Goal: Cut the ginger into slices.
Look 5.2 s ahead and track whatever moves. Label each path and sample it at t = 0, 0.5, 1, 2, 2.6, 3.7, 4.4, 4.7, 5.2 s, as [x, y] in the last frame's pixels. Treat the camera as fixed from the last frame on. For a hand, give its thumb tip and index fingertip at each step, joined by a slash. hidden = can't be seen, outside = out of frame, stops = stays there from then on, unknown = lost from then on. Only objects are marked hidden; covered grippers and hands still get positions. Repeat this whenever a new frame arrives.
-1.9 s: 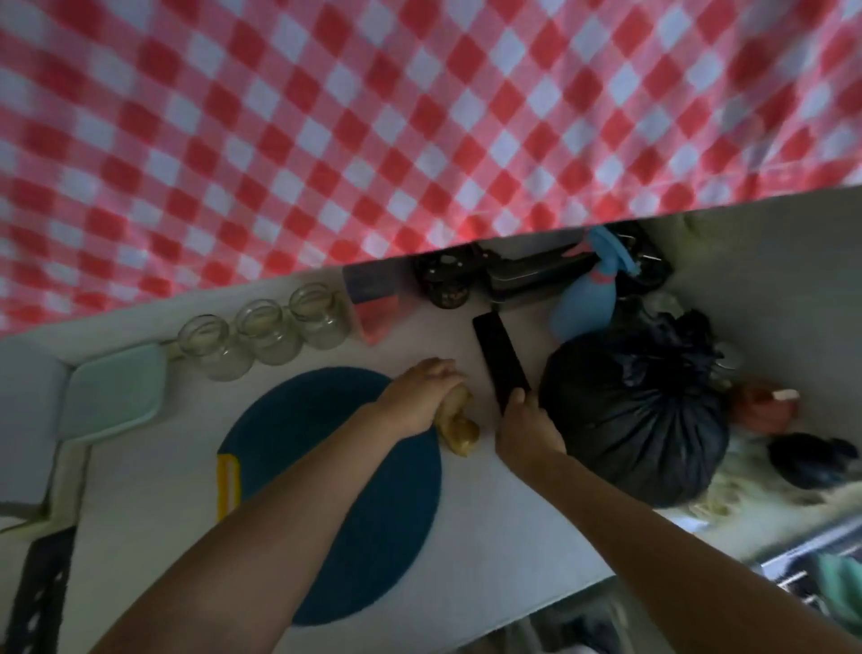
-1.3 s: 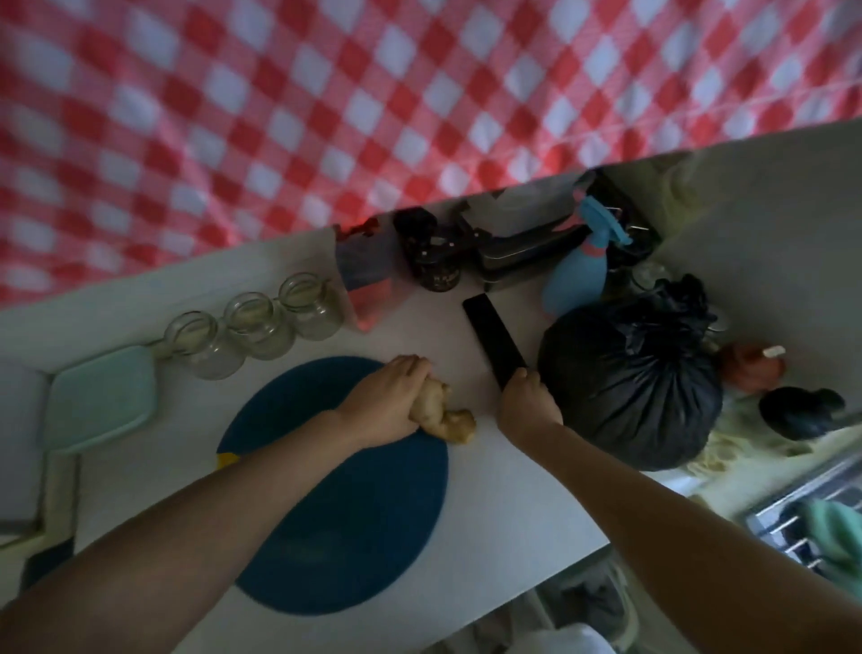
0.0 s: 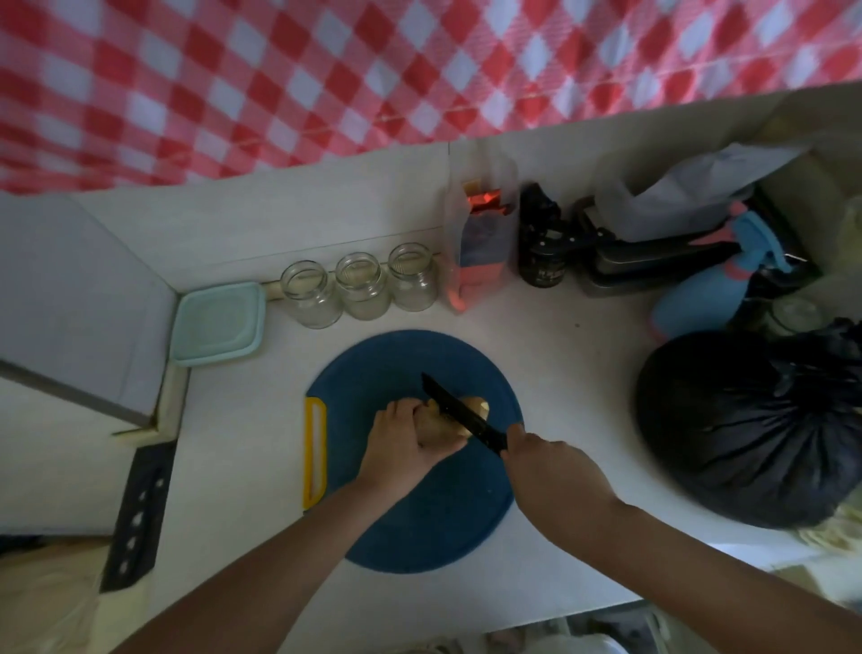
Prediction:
black kitchen knife: [471, 421] [483, 424] [476, 428] [444, 405] [453, 413] [511, 389] [510, 412] [481, 418] [484, 429]
large knobbly ginger root: [439, 422] [439, 423] [443, 422] [417, 447] [422, 449] [380, 361] [360, 369] stops
small ginger chunk: hidden hidden hidden [476, 415] [476, 415] [476, 415] [462, 426] [465, 429] [467, 433]
left hand: [463, 441]/[426, 406] [463, 441]/[430, 406] [466, 438]/[430, 406] [411, 447]/[404, 443] [433, 430]/[403, 411] [382, 360]/[384, 333] [474, 440]/[449, 415] [483, 437]/[458, 426] [483, 445]/[469, 422]
right hand: [521, 454]/[513, 444] [495, 431]/[509, 444] [500, 451]/[496, 440] [474, 442]/[483, 402] [486, 448]/[474, 407] [527, 418]/[539, 442] [524, 446]/[537, 462] [499, 438]/[515, 473] [495, 447]/[503, 487]

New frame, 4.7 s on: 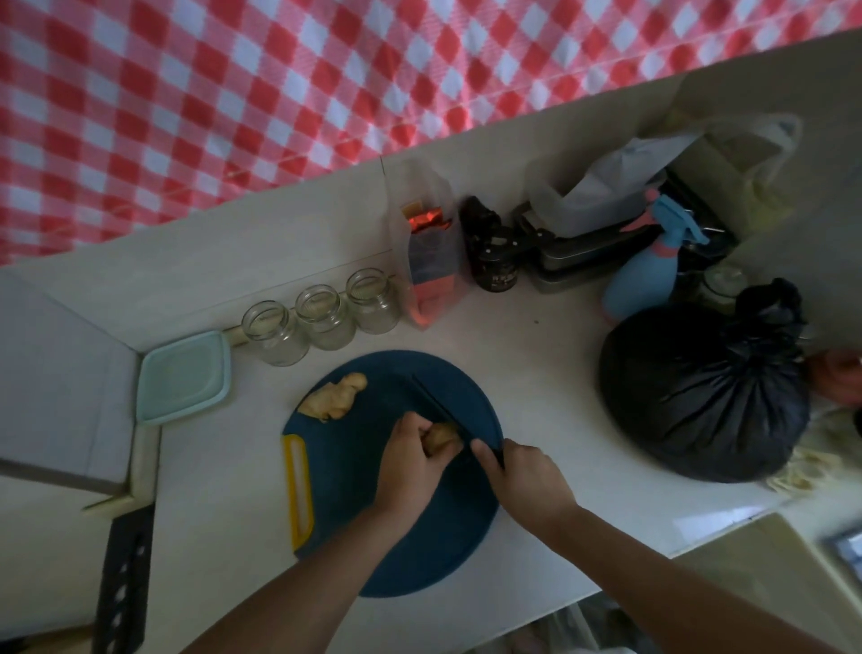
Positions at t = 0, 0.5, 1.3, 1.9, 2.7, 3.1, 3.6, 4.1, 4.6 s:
black kitchen knife: [455, 425] [459, 435] [456, 435] [455, 430] [450, 421] [453, 420] [446, 440] stops
left hand: [460, 444]/[434, 437] [461, 451]/[444, 431] [463, 451]/[446, 418] [462, 449]/[442, 429] [457, 450]/[441, 430] [450, 452]/[437, 435] [452, 455]/[435, 443] [447, 457]/[433, 430] [448, 455]/[432, 445]
right hand: [474, 442]/[496, 473] [471, 451]/[487, 489] [479, 468]/[487, 496] [474, 447]/[486, 494] [466, 433]/[474, 481] [471, 429]/[492, 478] [473, 469]/[494, 512] [466, 470]/[482, 512] [465, 459]/[481, 509]

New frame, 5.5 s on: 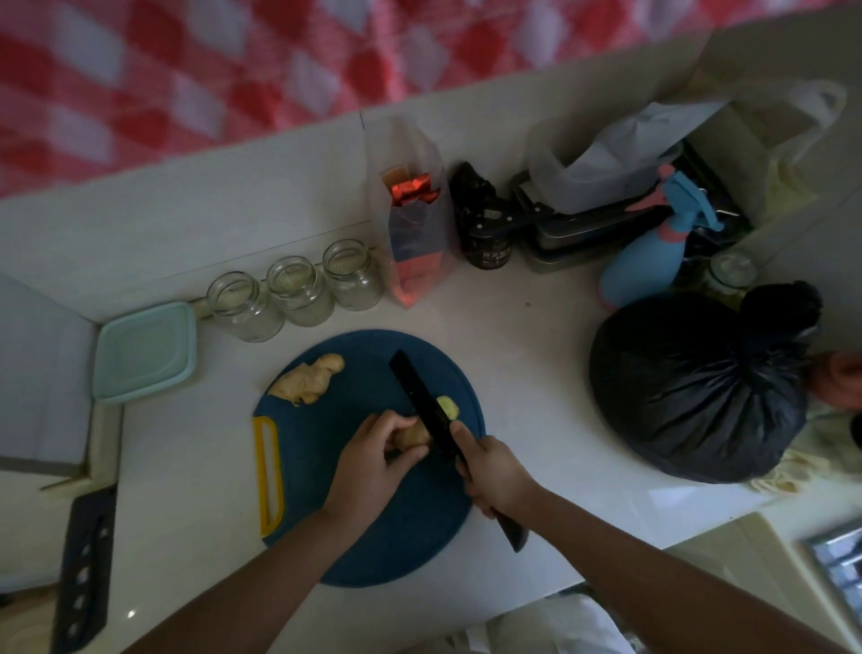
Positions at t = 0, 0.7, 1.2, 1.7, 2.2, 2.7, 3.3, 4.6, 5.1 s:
black kitchen knife: [435, 418] [422, 434] [420, 434] [423, 428] [424, 422] [429, 418] [425, 442] [422, 426] [427, 446]
right hand: [450, 420]/[462, 472] [443, 470]/[462, 511] [437, 467]/[452, 513] [435, 450]/[453, 501] [440, 436]/[453, 485] [452, 441]/[469, 496] [449, 475]/[472, 517] [448, 460]/[465, 457] [443, 477]/[457, 467]

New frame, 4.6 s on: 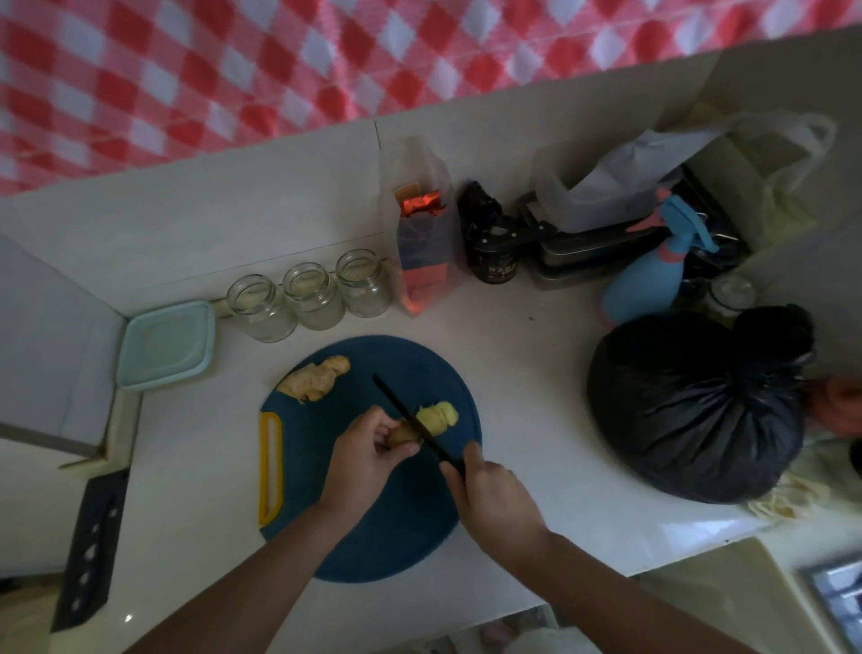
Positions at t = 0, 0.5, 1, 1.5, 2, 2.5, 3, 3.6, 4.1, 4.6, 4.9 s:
black kitchen knife: [419, 427] [422, 447] [414, 446] [410, 437] [407, 426] [412, 428] [416, 418] [433, 414] [416, 428] [400, 439] [398, 437]
left hand: [417, 448]/[401, 436] [417, 452]/[399, 441] [413, 452]/[400, 437] [414, 452]/[403, 433] [416, 452]/[394, 440] [416, 451]/[395, 436] [405, 456]/[395, 441] [405, 441]/[404, 414] [407, 440]/[399, 426] [402, 446]/[395, 439] [400, 445]/[396, 436]
right hand: [442, 462]/[460, 461] [435, 478]/[451, 470] [427, 485]/[440, 476] [426, 485]/[437, 480] [423, 470]/[431, 471] [422, 464]/[426, 455] [425, 445]/[435, 439] [442, 442]/[435, 453] [431, 464]/[452, 479] [414, 476]/[436, 507] [411, 478]/[426, 514]

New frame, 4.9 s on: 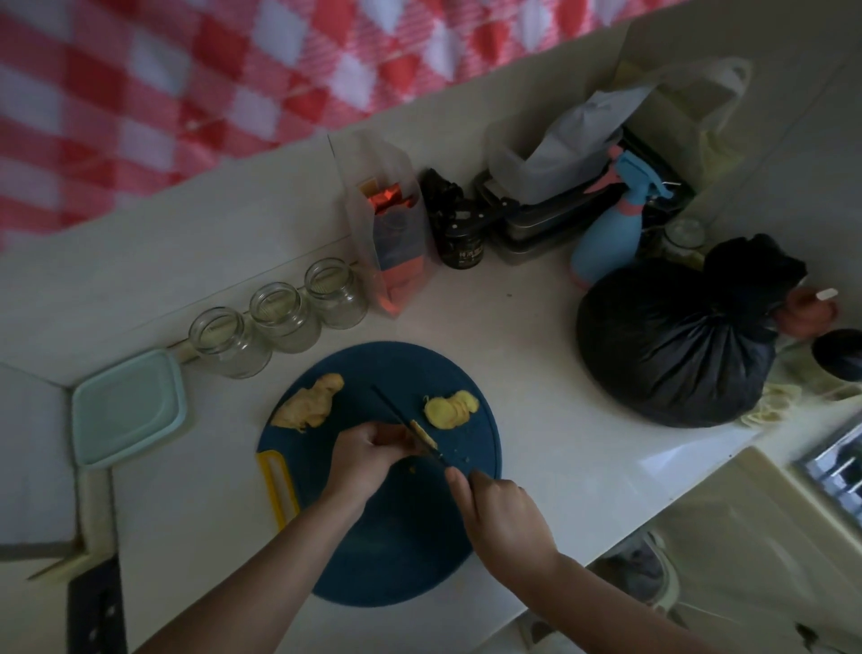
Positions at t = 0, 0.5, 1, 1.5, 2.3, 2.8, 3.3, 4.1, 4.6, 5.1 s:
black kitchen knife: [422, 440] [421, 442] [419, 436] [415, 431] [436, 414] [426, 429] [417, 443] [406, 427] stops
right hand: [448, 477]/[467, 508] [442, 470]/[461, 516] [438, 460]/[455, 513] [436, 440]/[444, 484] [460, 422]/[476, 474] [452, 450]/[481, 495] [444, 472]/[458, 501] [422, 448]/[445, 501] [418, 452]/[437, 495] [421, 455]/[441, 494]

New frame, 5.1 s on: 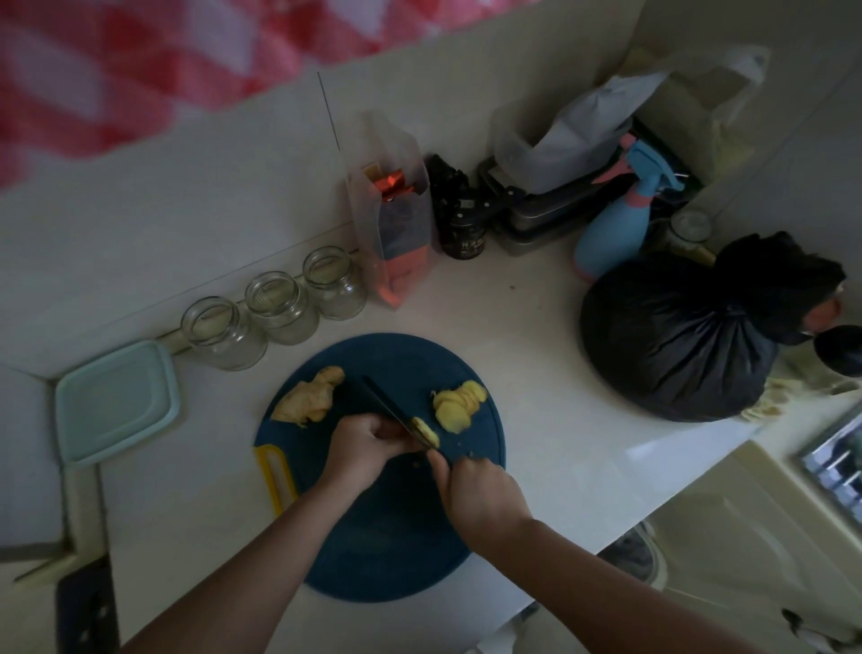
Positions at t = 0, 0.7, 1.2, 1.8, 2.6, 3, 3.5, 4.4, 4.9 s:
black kitchen knife: [409, 427] [415, 422] [432, 414] [428, 432] [426, 441] [422, 436] [417, 430] [413, 424] [425, 409]
right hand: [427, 451]/[447, 490] [425, 439]/[444, 490] [469, 431]/[466, 428] [448, 448]/[472, 496] [449, 464]/[474, 505] [441, 474]/[465, 498] [434, 459]/[462, 503] [428, 444]/[453, 493] [441, 422]/[457, 469]

